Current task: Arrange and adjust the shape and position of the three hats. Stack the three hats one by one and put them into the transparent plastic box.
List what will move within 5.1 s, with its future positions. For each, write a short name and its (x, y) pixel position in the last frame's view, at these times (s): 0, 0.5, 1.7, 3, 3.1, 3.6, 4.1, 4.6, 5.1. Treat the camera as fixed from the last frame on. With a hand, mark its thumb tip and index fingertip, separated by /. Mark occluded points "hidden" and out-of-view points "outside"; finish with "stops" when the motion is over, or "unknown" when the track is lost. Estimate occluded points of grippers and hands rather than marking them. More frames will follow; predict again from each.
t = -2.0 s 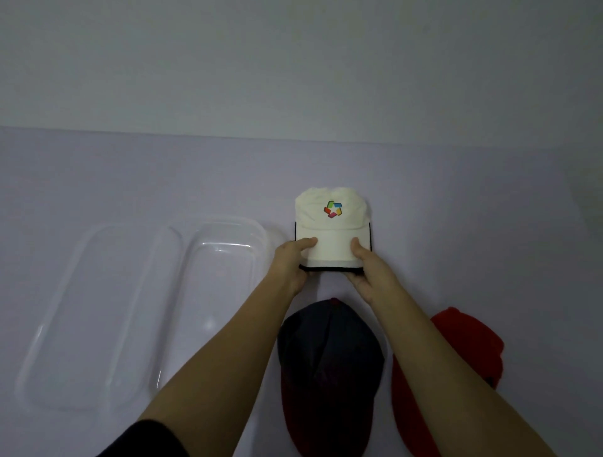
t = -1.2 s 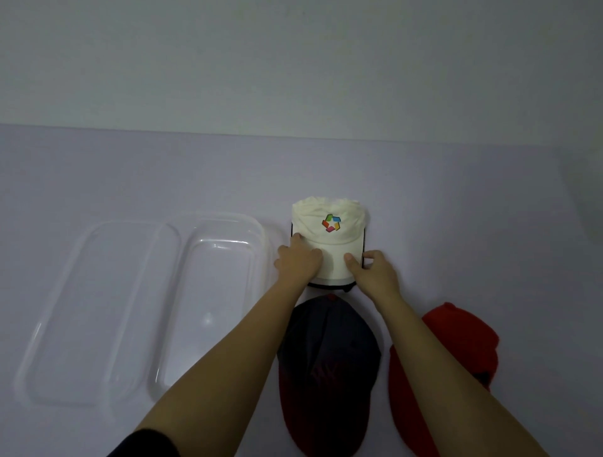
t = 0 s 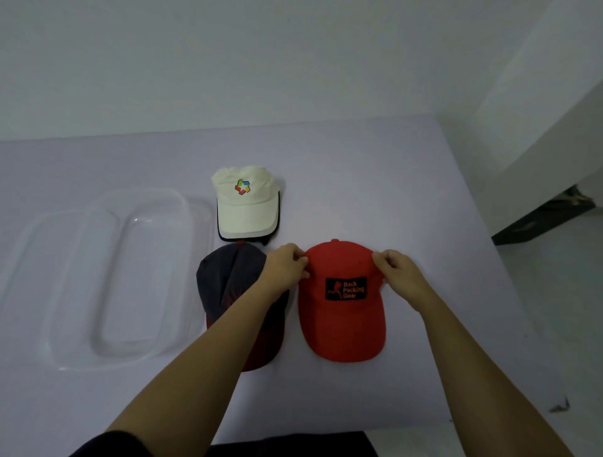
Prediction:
navy cap with maroon brim: (240, 300) (240, 300) (236, 305) (117, 296) (124, 294) (123, 289) stops
red cap with black patch: (342, 299) (341, 295) (341, 295) (341, 295) (341, 295) (341, 295) (341, 295) (338, 297) (306, 272)
left hand: (304, 261)/(304, 261) (296, 254)/(292, 235) (219, 303)/(235, 275) (109, 284)/(135, 269) (115, 280)/(138, 262) (130, 223)/(125, 195) (317, 246)/(304, 228) (342, 275)/(346, 271) (305, 244)/(313, 243)
right hand: (372, 253)/(373, 268) (374, 259)/(379, 241) (237, 300)/(229, 261) (172, 306)/(186, 282) (174, 304)/(187, 281) (176, 278)/(201, 264) (347, 255)/(385, 239) (325, 311)/(380, 258) (297, 294)/(363, 239)

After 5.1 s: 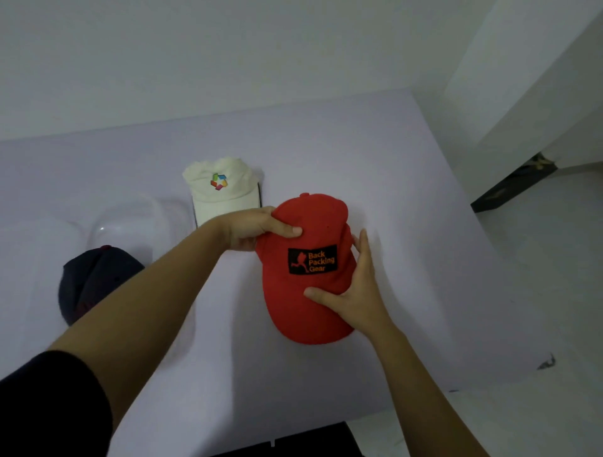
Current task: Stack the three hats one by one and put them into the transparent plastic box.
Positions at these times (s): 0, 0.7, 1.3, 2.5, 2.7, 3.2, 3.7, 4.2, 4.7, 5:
white cap with colorful star logo: (224, 192) (224, 192) (224, 192) (224, 192) (224, 192) (224, 192) (224, 192) (228, 201) (224, 200) (164, 163)
navy cap with maroon brim: (94, 285) (94, 285) (103, 314) (97, 315) (103, 316) (122, 314) stops
red cap with black patch: (307, 268) outside outside (109, 243) (112, 242) (115, 244) (122, 243) stops
left hand: (305, 240)/(312, 237) outside outside (88, 272)/(106, 268) (86, 269)/(113, 253) (85, 292)/(100, 236) (62, 250)/(85, 194) (207, 179)/(205, 167) (208, 187)/(222, 177) (136, 146)/(153, 144)
right hand: (303, 292)/(362, 228) (67, 319)/(120, 246) (97, 310)/(120, 269) (89, 309)/(123, 268) (93, 305)/(126, 252) (100, 301)/(137, 231) (102, 259)/(154, 194) (205, 234)/(263, 192) (197, 233)/(251, 192) (135, 224)/(206, 155)

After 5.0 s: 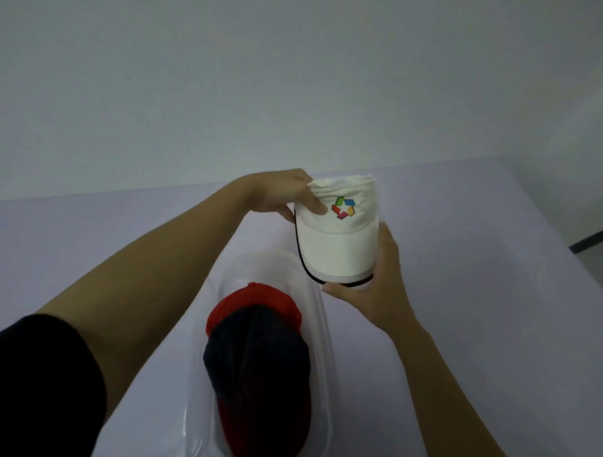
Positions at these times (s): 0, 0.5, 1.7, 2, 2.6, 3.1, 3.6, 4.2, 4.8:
white cap with colorful star logo: (337, 229) (260, 216) (250, 204) (235, 210) (231, 244) (255, 278) (259, 280) (259, 278) (243, 278)
navy cap with maroon brim: (259, 379) (259, 379) (259, 379) (259, 379) (260, 392) (260, 394) (260, 393) (260, 388) (256, 389)
red cap with black patch: (254, 298) (254, 298) (254, 298) (254, 298) (244, 314) (248, 317) (247, 315) (247, 308) (249, 304)
left hand: (321, 214)/(328, 211) (232, 194)/(248, 186) (213, 192)/(238, 199) (198, 208)/(225, 202) (200, 238)/(223, 231) (229, 275)/(252, 274) (237, 286)/(252, 288) (239, 276)/(244, 270) (219, 284)/(224, 268)
right hand: (321, 289)/(379, 224) (283, 279)/(272, 243) (279, 242)/(282, 212) (260, 273)/(281, 245) (248, 378)/(253, 301) (248, 380)/(257, 298) (249, 374)/(255, 296) (250, 363)/(257, 291) (276, 304)/(282, 287)

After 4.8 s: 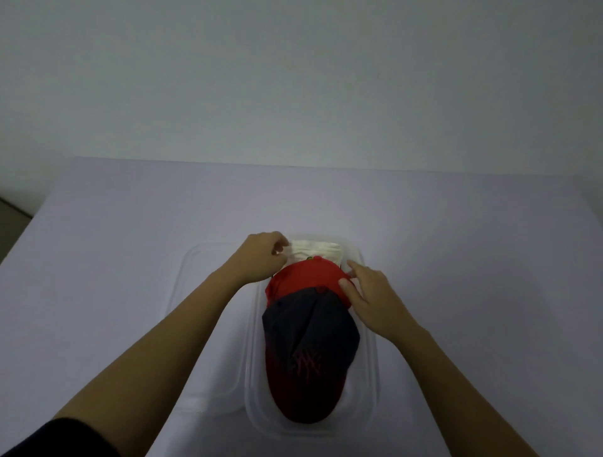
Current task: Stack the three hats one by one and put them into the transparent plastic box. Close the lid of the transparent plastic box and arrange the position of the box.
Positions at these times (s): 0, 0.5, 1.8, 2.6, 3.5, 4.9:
transparent plastic lid: (211, 327) (211, 327) (190, 313) (313, 339) (312, 339) (311, 330)
left hand: (283, 253)/(287, 240) (294, 286)/(290, 266) (165, 295)/(149, 279) (277, 301)/(256, 277) (275, 302)/(253, 275) (270, 241)/(258, 242)
right hand: (337, 280)/(340, 266) (327, 294)/(328, 272) (363, 327)/(373, 298) (360, 308)/(377, 288) (351, 306)/(369, 282) (356, 257)/(368, 249)

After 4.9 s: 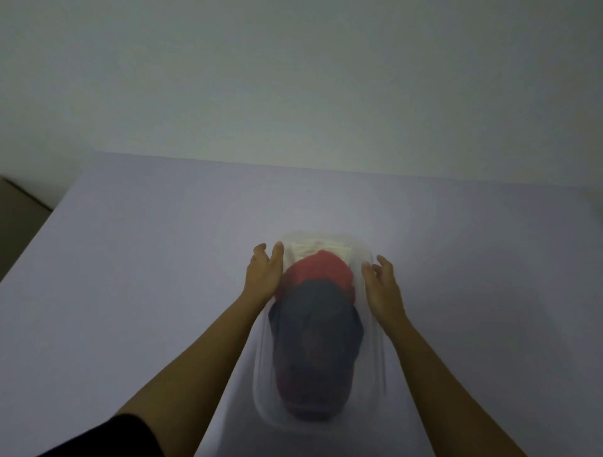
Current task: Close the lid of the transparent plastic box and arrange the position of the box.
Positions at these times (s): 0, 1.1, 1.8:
white cap with colorful star logo: (318, 248) (318, 248) (337, 170)
navy cap with maroon brim: (316, 347) (316, 347) (332, 244)
red cap with black patch: (318, 268) (318, 268) (334, 186)
transparent plastic box: (318, 337) (318, 337) (335, 237)
transparent plastic lid: (318, 332) (316, 332) (336, 227)
left hand: (281, 243)/(268, 243) (269, 338)/(252, 322) (303, 237)/(301, 235)
right hand: (365, 262)/(376, 255) (372, 353)/(389, 336) (368, 254)/(383, 249)

